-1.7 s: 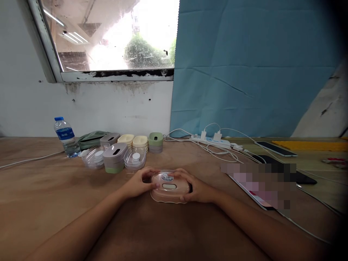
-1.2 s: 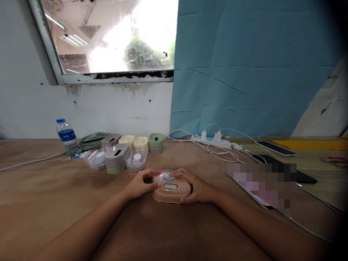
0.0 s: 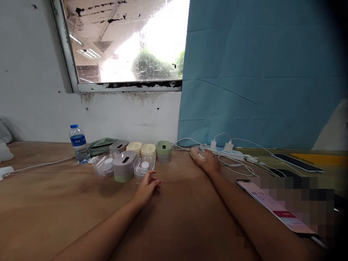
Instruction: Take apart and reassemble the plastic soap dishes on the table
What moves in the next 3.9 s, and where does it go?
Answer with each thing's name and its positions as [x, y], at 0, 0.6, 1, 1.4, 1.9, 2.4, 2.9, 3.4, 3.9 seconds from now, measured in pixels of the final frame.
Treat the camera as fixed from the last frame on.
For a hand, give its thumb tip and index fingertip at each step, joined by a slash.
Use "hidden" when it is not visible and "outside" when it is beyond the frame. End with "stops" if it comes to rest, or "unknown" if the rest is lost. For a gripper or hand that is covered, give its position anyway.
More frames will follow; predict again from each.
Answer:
green slotted soap tray: [164, 146] [164, 146] [164, 146] [164, 146] [164, 146] [187, 159] [199, 174] [200, 175] [197, 173]
cream soap dish base: [148, 149] [148, 149] [148, 149] [148, 149] [148, 149] [148, 149] [154, 147] [154, 135] [190, 207]
left hand: [160, 179]/[157, 173] [161, 183]/[159, 177] [161, 185]/[161, 179] [162, 191]/[167, 187] [160, 188]/[166, 187] [159, 182]/[164, 179] [156, 150]/[154, 148] [159, 145]/[156, 145] [174, 221]/[179, 220]
right hand: [196, 159]/[205, 150] [202, 160]/[208, 153] [202, 158]/[204, 152] [189, 158]/[188, 150] [159, 152]/[164, 148] [188, 168]/[188, 161] [201, 188]/[198, 178] [202, 187]/[198, 176] [198, 185]/[197, 174]

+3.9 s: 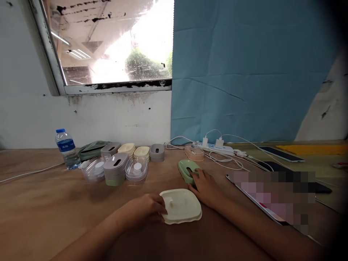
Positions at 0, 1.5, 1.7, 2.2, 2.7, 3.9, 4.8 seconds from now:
green slotted soap tray: [189, 171] [173, 193] [174, 192] [174, 196] stops
cream soap dish base: [181, 206] [170, 208] [170, 208] [173, 210] stops
clear lid with round sticker: [137, 167] [137, 167] [137, 167] [137, 167] [138, 167] [140, 163] [163, 169]
left hand: [164, 221]/[170, 220] [149, 184]/[152, 175] [147, 185]/[152, 176] [159, 206]/[167, 197] [136, 175]/[142, 169] [136, 172]/[138, 172] [145, 177]/[138, 184]
right hand: [190, 183]/[189, 171] [188, 209]/[177, 191] [188, 210]/[177, 191] [189, 217]/[174, 191] [190, 216]/[175, 190] [190, 216]/[176, 190] [183, 194]/[181, 169]

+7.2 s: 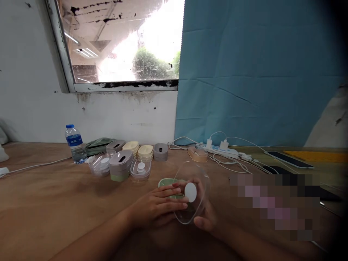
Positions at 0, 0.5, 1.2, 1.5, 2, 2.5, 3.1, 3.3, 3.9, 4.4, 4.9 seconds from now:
green slotted soap tray: [170, 187] [177, 194] [174, 196] [176, 196] [194, 151] [197, 148] [197, 148] [201, 148] stops
clear lid with round sticker: [191, 192] [177, 188] [175, 190] [176, 189] [195, 147] [198, 146] [198, 146] [199, 145] stops
grey slotted soap tray: [160, 148] [160, 148] [160, 148] [160, 148] [160, 148] [160, 148] [160, 148] [160, 148] [160, 148] [179, 151] [195, 170]
left hand: [174, 216]/[188, 208] [162, 195]/[165, 178] [162, 210]/[167, 183] [163, 209]/[168, 181] [154, 182]/[153, 169] [154, 183]/[153, 172] [153, 183]/[152, 172] [149, 179]/[150, 174] [146, 176]/[147, 172] [148, 159]/[150, 157] [155, 149]/[153, 146]
right hand: [198, 218]/[187, 181] [188, 203]/[182, 180] [188, 214]/[177, 185] [189, 215]/[180, 185] [192, 157]/[200, 146] [194, 150]/[203, 142] [193, 154]/[208, 142] [179, 149]/[182, 137] [155, 154]/[161, 151] [180, 162]/[181, 154] [202, 190]/[196, 173]

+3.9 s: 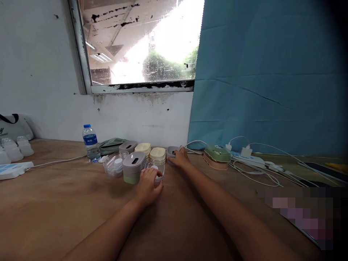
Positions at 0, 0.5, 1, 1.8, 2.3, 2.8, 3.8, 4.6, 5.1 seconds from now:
grey slotted soap tray: [173, 152] [196, 156] [215, 179] [219, 166] [197, 206] [196, 207] [194, 211] stops
cream soap dish base: [158, 152] [158, 152] [163, 151] [202, 213] [200, 228] [198, 227] [191, 230] stops
left hand: [160, 181]/[162, 177] [163, 162]/[165, 161] [168, 152]/[166, 149] [183, 224]/[190, 220] [185, 224]/[180, 185] [186, 230]/[186, 196] [162, 183]/[164, 174] [161, 182]/[157, 176] [161, 181]/[158, 172]
right hand: [167, 158]/[174, 154] [197, 169]/[198, 160] [225, 203]/[216, 182] [223, 184]/[214, 172] [224, 224]/[203, 209] [220, 238]/[202, 207] [221, 245]/[198, 200] [216, 240]/[197, 196] [215, 235]/[200, 190]

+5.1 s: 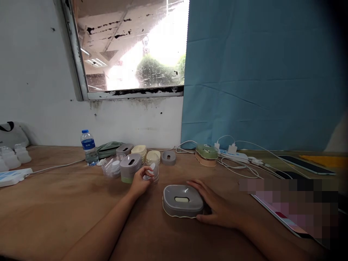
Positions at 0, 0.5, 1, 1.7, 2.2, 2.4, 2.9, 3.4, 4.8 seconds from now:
grey slotted soap tray: [183, 201] [182, 201] [182, 201] [183, 202] [190, 191] [197, 175] [188, 158] stops
cream soap dish base: [181, 216] [181, 215] [181, 215] [184, 216] [188, 201] [193, 183] hidden hidden hidden
clear lid with round sticker: [151, 170] [174, 181] [181, 190] [183, 195] [191, 185] [198, 172] [189, 155] stops
grey slotted soap tray: [169, 157] [169, 157] [169, 157] [169, 157] [169, 157] [169, 157] [169, 157] [168, 156] [210, 181]
left hand: [155, 178]/[152, 171] [158, 174]/[154, 165] [164, 180]/[163, 172] [172, 220]/[178, 189] [169, 200]/[175, 181] [164, 191]/[169, 181] [160, 189]/[166, 183] [154, 183]/[157, 177] [163, 157]/[161, 154]
right hand: [200, 219]/[189, 183] [190, 199]/[185, 177] [191, 208]/[191, 179] [196, 213]/[188, 186] [201, 204]/[198, 184] [200, 185]/[203, 171] [191, 164]/[190, 156] [165, 165]/[167, 160] [213, 198]/[214, 190]

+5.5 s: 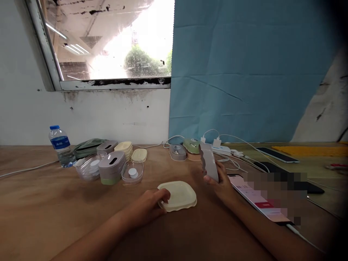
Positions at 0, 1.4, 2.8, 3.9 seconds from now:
grey slotted soap tray: [209, 162] [177, 206] [180, 204] [175, 207]
cream soap dish base: [177, 196] [177, 222] [178, 219] [172, 221]
left hand: [164, 212]/[168, 201] [164, 224]/[166, 204] [161, 215]/[166, 205] [135, 179]/[139, 174]
right hand: [204, 174]/[204, 166] [195, 227]/[180, 197] [195, 222]/[180, 198] [193, 223]/[181, 181]

